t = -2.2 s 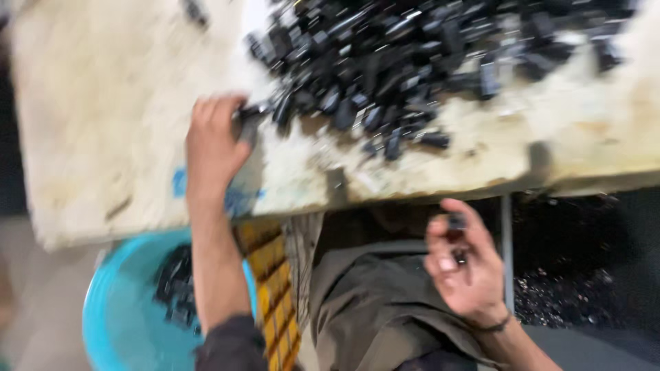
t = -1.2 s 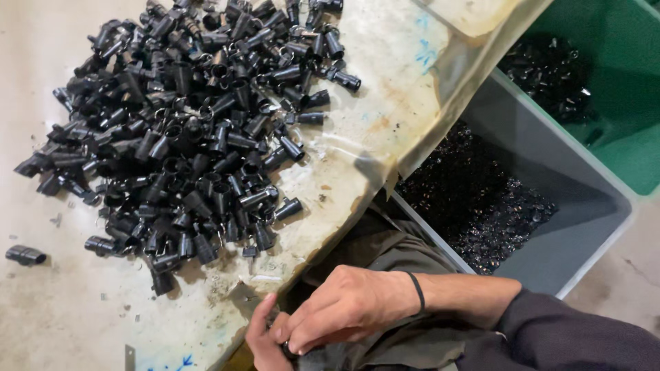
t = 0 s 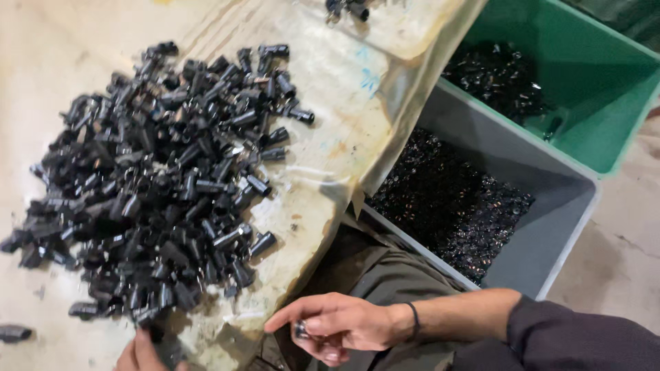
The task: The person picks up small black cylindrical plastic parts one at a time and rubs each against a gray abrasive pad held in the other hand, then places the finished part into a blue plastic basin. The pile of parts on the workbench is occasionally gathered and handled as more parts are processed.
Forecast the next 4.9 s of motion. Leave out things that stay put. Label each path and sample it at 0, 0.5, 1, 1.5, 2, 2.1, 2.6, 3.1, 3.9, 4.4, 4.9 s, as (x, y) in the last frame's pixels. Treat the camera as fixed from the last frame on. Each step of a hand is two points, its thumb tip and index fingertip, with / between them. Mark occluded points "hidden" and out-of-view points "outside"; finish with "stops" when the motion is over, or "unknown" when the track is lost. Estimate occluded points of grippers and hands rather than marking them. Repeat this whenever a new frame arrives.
black cylindrical plastic part: (153, 330) (206, 347) (268, 366) (310, 340) (295, 361) (301, 356) hidden hidden hidden hidden hidden
black cylindrical plastic part: (262, 244) (262, 244) (262, 244) (262, 244) (262, 244) (262, 244) (262, 244) (266, 231) (157, 250) (290, 325) (339, 320)
small black insert with metal contacts: (302, 330) (299, 312) (299, 326) (324, 326) hidden hidden hidden hidden hidden hidden hidden
handful of small black inserts: hidden hidden hidden hidden hidden hidden hidden hidden (438, 193) (409, 225) (363, 278)
left hand: (141, 319)/(113, 315) (223, 338)/(206, 332) (279, 367)/(267, 354) (345, 332)/(296, 305) (335, 350)/(277, 313) (341, 350)/(283, 308) outside (259, 250)/(245, 217) (173, 247)/(161, 243) (318, 304)/(302, 306) (349, 315)/(329, 307)
right hand: (310, 323)/(277, 329) (311, 295)/(294, 299) (307, 313)/(295, 312) (328, 316)/(319, 313) (310, 346)/(301, 339) (328, 350)/(312, 343) (384, 202)/(380, 196) (351, 193)/(346, 183) (422, 167)/(419, 162) (405, 201)/(398, 213) (364, 284)/(360, 279)

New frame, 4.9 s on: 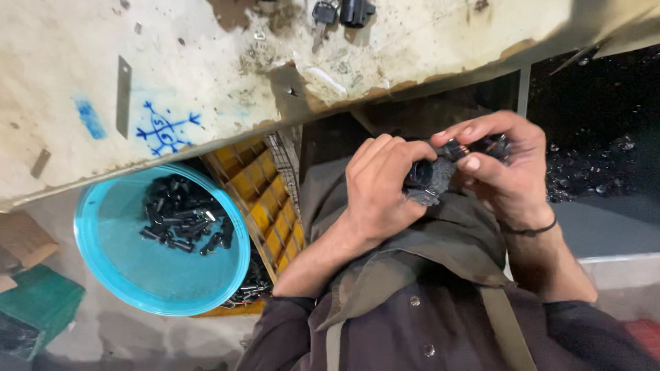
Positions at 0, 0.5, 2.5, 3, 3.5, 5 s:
black cylindrical plastic part: hidden hidden hidden (344, 180) (373, 190) hidden
handful of small black inserts: (476, 149) (474, 191) (412, 146) (429, 151) (389, 181) (448, 135)
left hand: (428, 175)/(426, 155) (432, 206)/(424, 126) (95, 66)/(77, 49) (377, 160)/(351, 109) (395, 201)/(365, 121) (246, 42)/(203, 26)
right hand: (473, 158)/(468, 147) (424, 184)/(430, 170) (433, 126)/(399, 106) (446, 156)/(440, 142) (390, 189)/(399, 176) (474, 127)/(445, 116)

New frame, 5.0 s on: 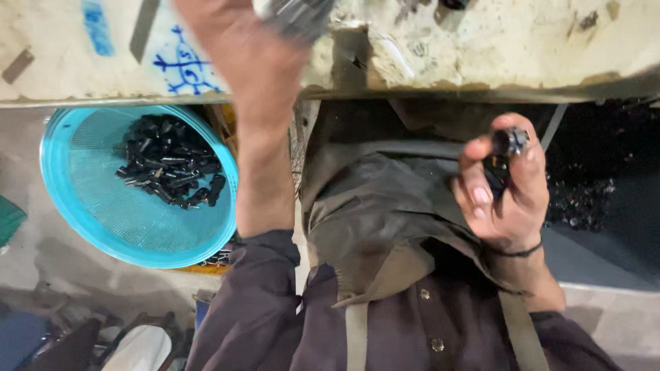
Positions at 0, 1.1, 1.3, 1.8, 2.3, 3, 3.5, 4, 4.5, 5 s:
black cylindrical plastic part: hidden hidden hidden (239, 21) (429, 181) hidden hidden hidden hidden hidden
handful of small black inserts: (503, 155) (489, 140) (463, 166) (498, 157) (480, 194) (463, 188) (453, 185) (479, 181) (469, 195) (456, 185)
left hand: outside (235, 187)/(190, 146) (234, 117)/(182, 49) (255, 31)/outside (443, 201)/(439, 112) (363, 231)/(363, 158) (273, 87)/(227, 50) (237, 30)/outside (455, 200)/(446, 129) (391, 236)/(427, 134)
right hand: (535, 154)/(506, 135) (513, 137)/(508, 83) (487, 151)/(451, 129) (538, 144)/(502, 127) (483, 188)/(487, 156) (436, 212)/(424, 203) (482, 170)/(441, 156) (507, 175)/(482, 160) (475, 202)/(483, 183) (418, 202)/(400, 193)

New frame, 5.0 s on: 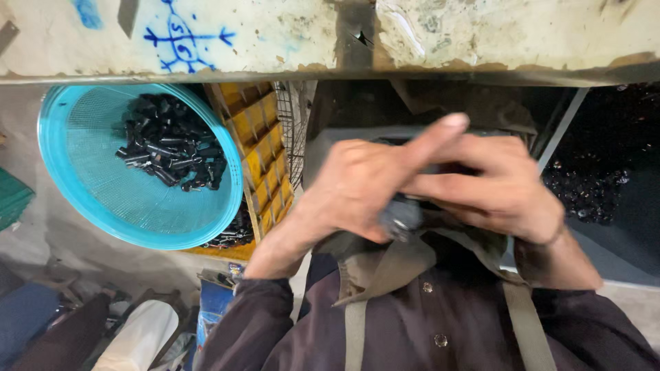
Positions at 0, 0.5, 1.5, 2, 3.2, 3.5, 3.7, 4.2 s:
black cylindrical plastic part: hidden hidden (447, 180) (433, 195) hidden hidden hidden hidden
handful of small black inserts: (466, 173) (453, 163) hidden hidden (487, 147) (520, 178) (499, 167) (558, 148)
left hand: (394, 224)/(438, 117) (366, 70)/(334, 26) (473, 190)/(490, 100) (451, 246)/(488, 122) outside outside outside (361, 159)/(381, 87)
right hand: (424, 190)/(406, 180) (473, 139)/(427, 142) (467, 180)/(476, 171) (435, 209)/(438, 192) (516, 162)/(465, 128) (546, 182)/(511, 157) (524, 173)/(507, 154) (599, 123)/(547, 130)

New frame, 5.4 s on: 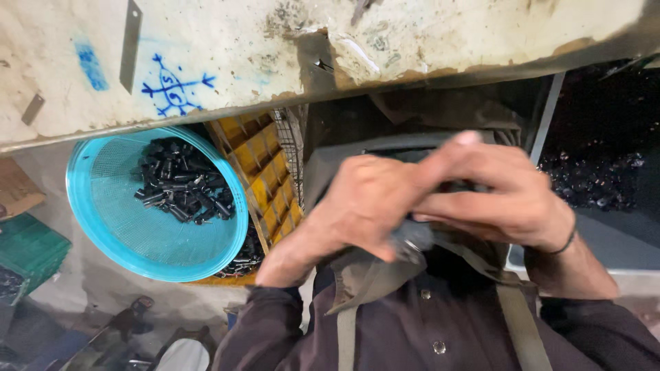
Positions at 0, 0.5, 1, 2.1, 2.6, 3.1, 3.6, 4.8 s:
black cylindrical plastic part: hidden hidden hidden (419, 80) (441, 188) (424, 171) (433, 207) hidden
handful of small black inserts: hidden hidden hidden (650, 177) (514, 154) (502, 165) (496, 211) (488, 132)
left hand: (410, 245)/(458, 132) (341, 117)/outside outside (478, 78)/(475, 48) (486, 191)/(458, 175) (464, 179)/(447, 153) (442, 232)/(470, 133) outside
right hand: (419, 224)/(414, 205) (551, 88)/(546, 95) (532, 122)/(549, 105) outside (521, 163)/(511, 147) (504, 164)/(501, 158) (457, 206)/(453, 189) (519, 110)/(485, 103)

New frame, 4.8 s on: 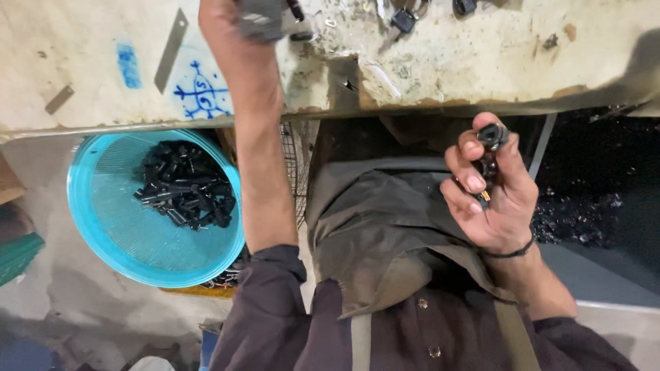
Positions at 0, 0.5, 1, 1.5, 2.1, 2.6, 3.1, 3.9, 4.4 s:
black cylindrical plastic part: (292, 10) (411, 191) (416, 188) hidden hidden hidden hidden hidden hidden
black cylindrical plastic part: hidden hidden hidden hidden hidden (277, 84) (422, 191) hidden hidden
handful of small black inserts: (489, 160) (492, 186) (503, 216) (485, 198) (469, 182) (465, 171) (475, 199) (487, 159) (492, 181)
left hand: outside (445, 226)/(430, 180) (443, 210)/(437, 169) (407, 238)/(444, 145) (306, 31)/outside (288, 82)/(313, 71) (445, 211)/(436, 170) (275, 215)/(257, 154) unknown
right hand: (517, 142)/(488, 133) (522, 188)/(521, 160) (477, 210)/(491, 190) (430, 218)/(422, 207) (491, 155)/(453, 160) (497, 168)/(476, 146) (469, 216)/(500, 192) (496, 164)/(480, 135) (510, 179)/(502, 162)

